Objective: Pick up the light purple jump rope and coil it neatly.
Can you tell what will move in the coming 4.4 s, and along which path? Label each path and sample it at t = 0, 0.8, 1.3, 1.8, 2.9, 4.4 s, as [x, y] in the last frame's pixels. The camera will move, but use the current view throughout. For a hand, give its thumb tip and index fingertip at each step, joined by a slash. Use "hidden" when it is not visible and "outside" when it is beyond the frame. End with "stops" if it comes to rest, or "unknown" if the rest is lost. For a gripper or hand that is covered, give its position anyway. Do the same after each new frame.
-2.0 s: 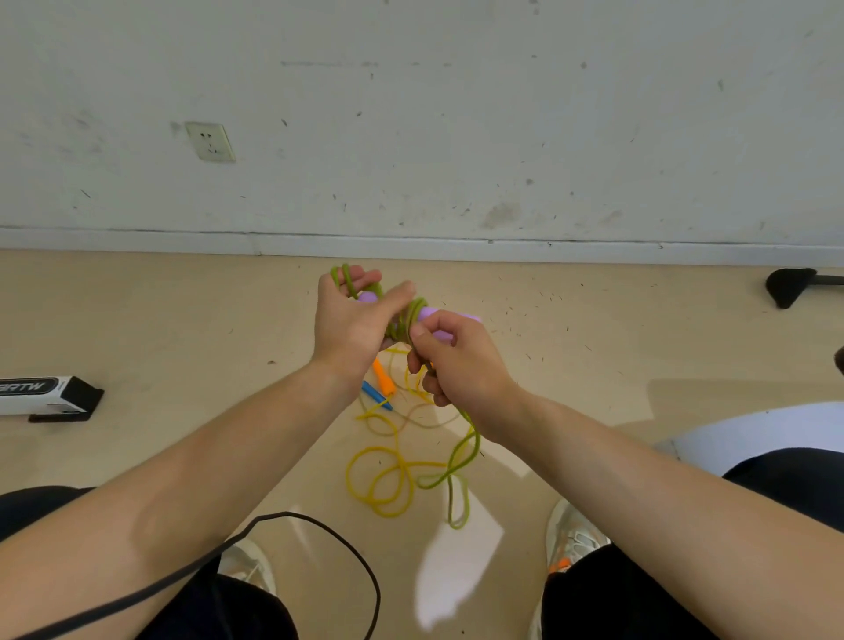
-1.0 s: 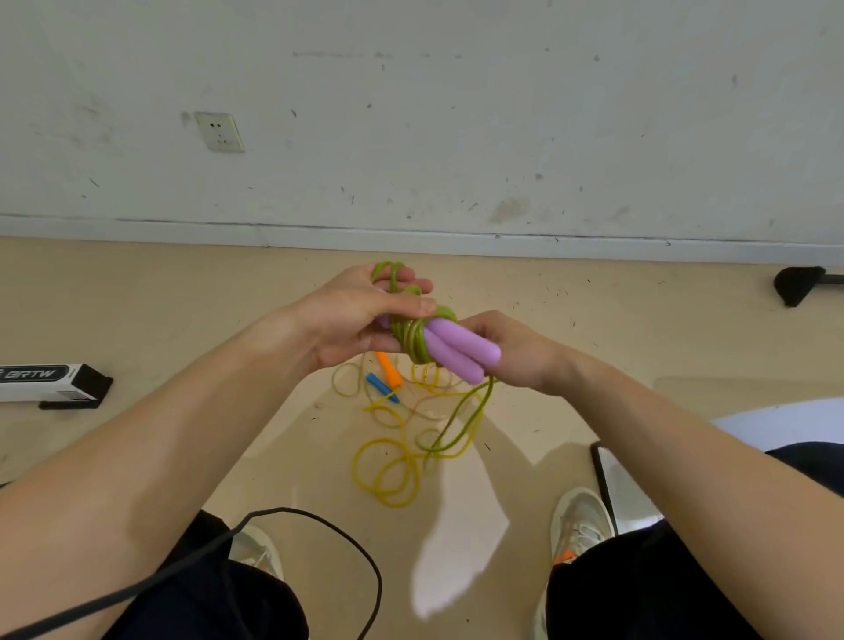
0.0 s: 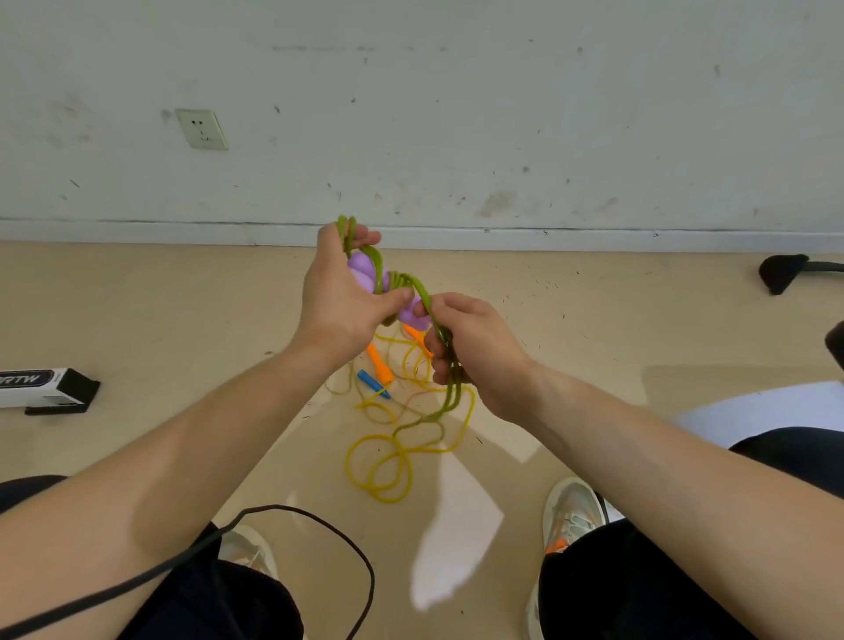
green jump rope with light purple handles: [394, 289] [406, 300] [395, 291] [407, 346] [401, 293] [406, 423]
left hand: [414, 291]/[367, 238] [419, 285]/[359, 257] [391, 270]/[373, 261] [412, 334]/[406, 285] [388, 271]/[363, 261] [413, 418]/[427, 358]
right hand: [432, 304]/[412, 319] [402, 335]/[396, 333] [413, 345]/[434, 375] [436, 358]/[481, 360] [413, 308]/[427, 361] [444, 317]/[430, 332]

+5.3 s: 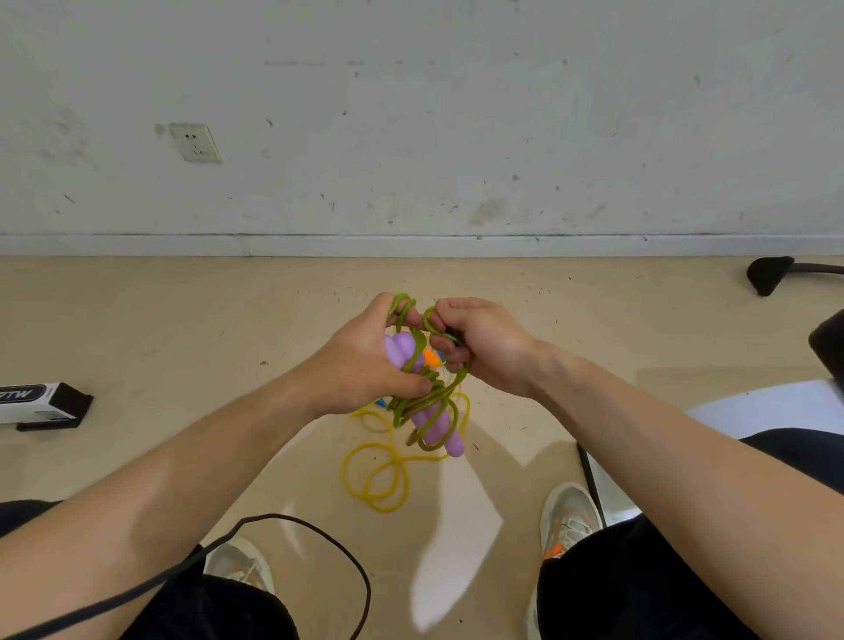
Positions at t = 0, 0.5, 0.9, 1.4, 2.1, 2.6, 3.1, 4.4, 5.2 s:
green jump rope with light purple handles: [422, 396] [426, 402] [426, 408] [437, 403] [425, 400] [428, 402] [423, 409] [401, 361] [390, 337]
left hand: [428, 385]/[418, 326] [436, 390]/[429, 338] [439, 398]/[428, 340] [406, 310]/[435, 339] [401, 316]/[425, 325] [402, 326]/[426, 331] [407, 333]/[428, 336] [359, 305]/[369, 290] [321, 303]/[329, 282]
right hand: [435, 311]/[447, 328] [430, 309]/[430, 341] [438, 328]/[434, 339] [441, 323]/[449, 333] [427, 336]/[421, 328] [428, 337]/[434, 328] [423, 342]/[415, 333] [433, 320]/[414, 325] [397, 362]/[406, 328]

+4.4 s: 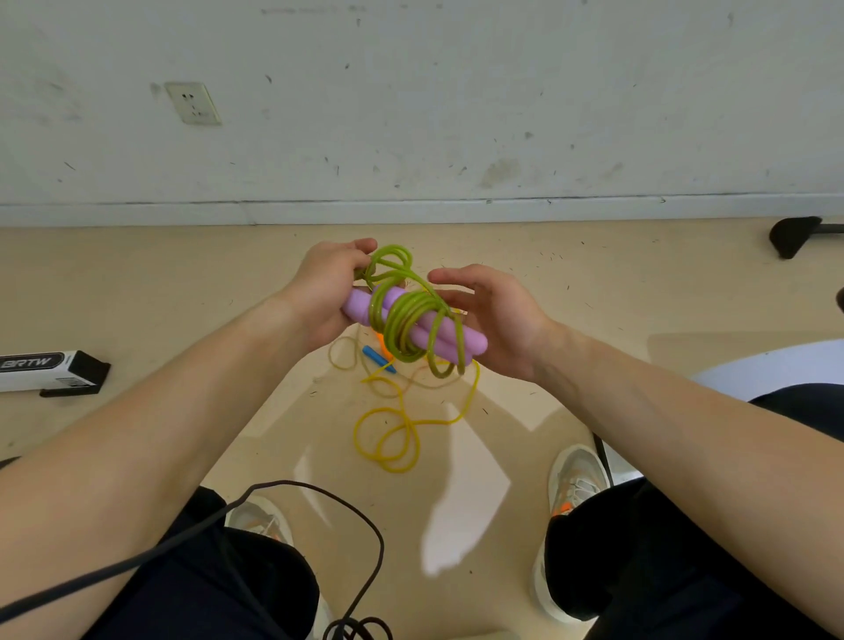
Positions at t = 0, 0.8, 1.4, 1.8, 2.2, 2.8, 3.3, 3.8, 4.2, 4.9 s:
green jump rope with light purple handles: [411, 321] [400, 297] [419, 342] [431, 358] [427, 371] [412, 354] [417, 365] [422, 390] [428, 381] [427, 384]
left hand: [367, 265]/[378, 249] [329, 264]/[336, 242] [381, 275]/[393, 259] [397, 283]/[410, 268] [403, 291]/[414, 277] [415, 282]/[424, 275] [421, 277]/[425, 279] [438, 302]/[440, 331] [434, 338]/[440, 344] [438, 364]/[442, 355]
right hand: [444, 278]/[425, 284] [407, 321]/[416, 288] [427, 385]/[414, 308] [424, 274]/[416, 284] [434, 288]/[429, 288] [417, 289]/[432, 286] [417, 300]/[426, 312] [428, 303]/[429, 319] [437, 316]/[436, 327] [425, 293]/[429, 306]

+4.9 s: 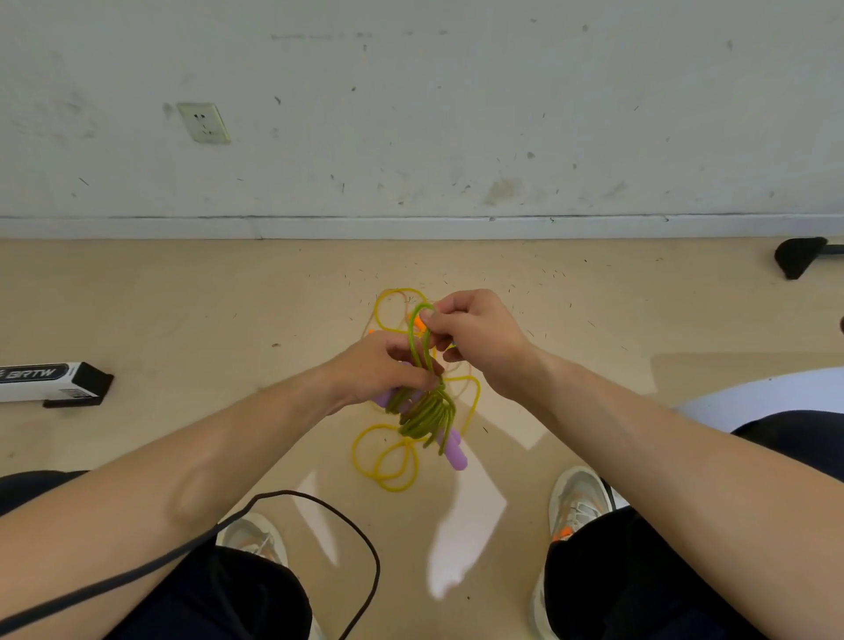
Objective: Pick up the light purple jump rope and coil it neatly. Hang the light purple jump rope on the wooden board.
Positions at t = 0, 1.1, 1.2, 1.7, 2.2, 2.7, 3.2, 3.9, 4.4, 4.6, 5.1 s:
green jump rope with light purple handles: [423, 406] [417, 249] [411, 226] outside hidden hidden hidden hidden outside hidden hidden
left hand: [434, 386]/[439, 376] [407, 202]/[411, 208] [403, 173]/[407, 182] outside unknown
right hand: [422, 315]/[426, 327] [417, 182]/[418, 182] [404, 170]/[408, 165] outside unknown

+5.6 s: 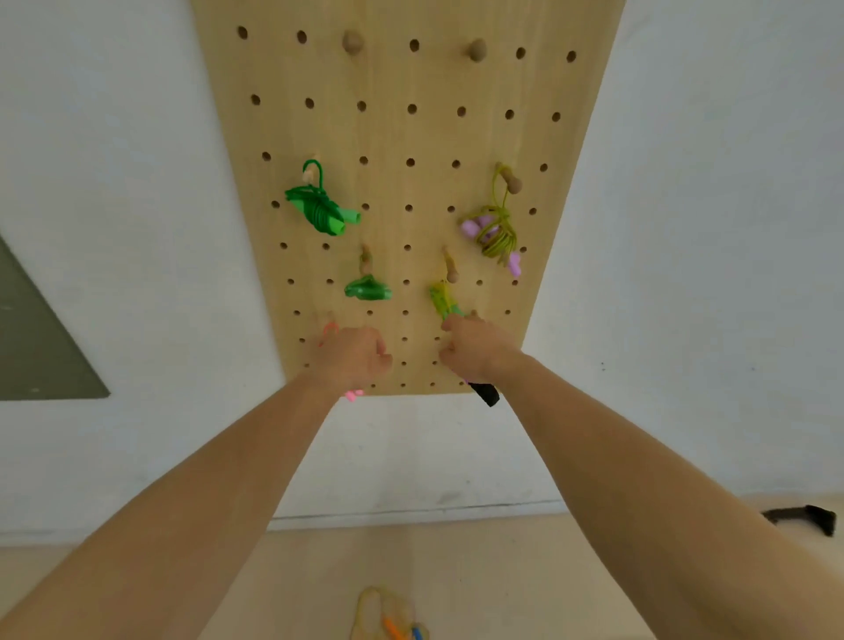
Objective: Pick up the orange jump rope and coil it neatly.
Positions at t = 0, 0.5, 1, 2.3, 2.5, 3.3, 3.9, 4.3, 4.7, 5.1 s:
yellow jump rope with orange handles: [388, 624] [388, 624] [388, 624] outside outside outside outside outside outside outside
left hand: [386, 358]/[388, 363] [398, 475]/[395, 469] [393, 580]/[390, 575] outside outside outside outside outside outside outside
right hand: [446, 349]/[445, 327] [423, 474]/[425, 454] [406, 585]/[407, 568] outside outside outside outside outside outside outside

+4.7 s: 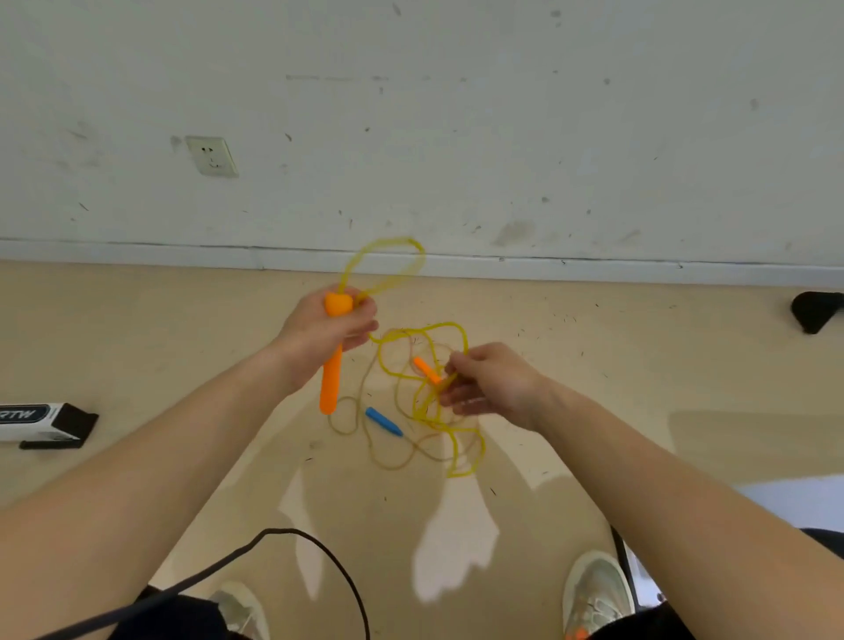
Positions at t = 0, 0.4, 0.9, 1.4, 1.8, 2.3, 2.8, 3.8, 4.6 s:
yellow jump rope with orange handles: [389, 350] [429, 354] [386, 316] [397, 313] [432, 349] [405, 341] [387, 332] [405, 342] [409, 361]
left hand: [375, 309]/[372, 305] [440, 357]/[429, 356] [354, 236]/[352, 249] [396, 327]/[388, 317] [442, 369]/[430, 358] [401, 261]/[404, 264] [380, 314]/[378, 309] [406, 274]/[406, 284] [402, 372]/[400, 354]
right hand: [451, 357]/[448, 376] [493, 272]/[474, 288] [432, 414]/[445, 449] [479, 305]/[464, 309] [508, 251]/[490, 245] [443, 440]/[416, 438] [466, 332]/[455, 339] [427, 448]/[402, 422] [486, 275]/[473, 295]

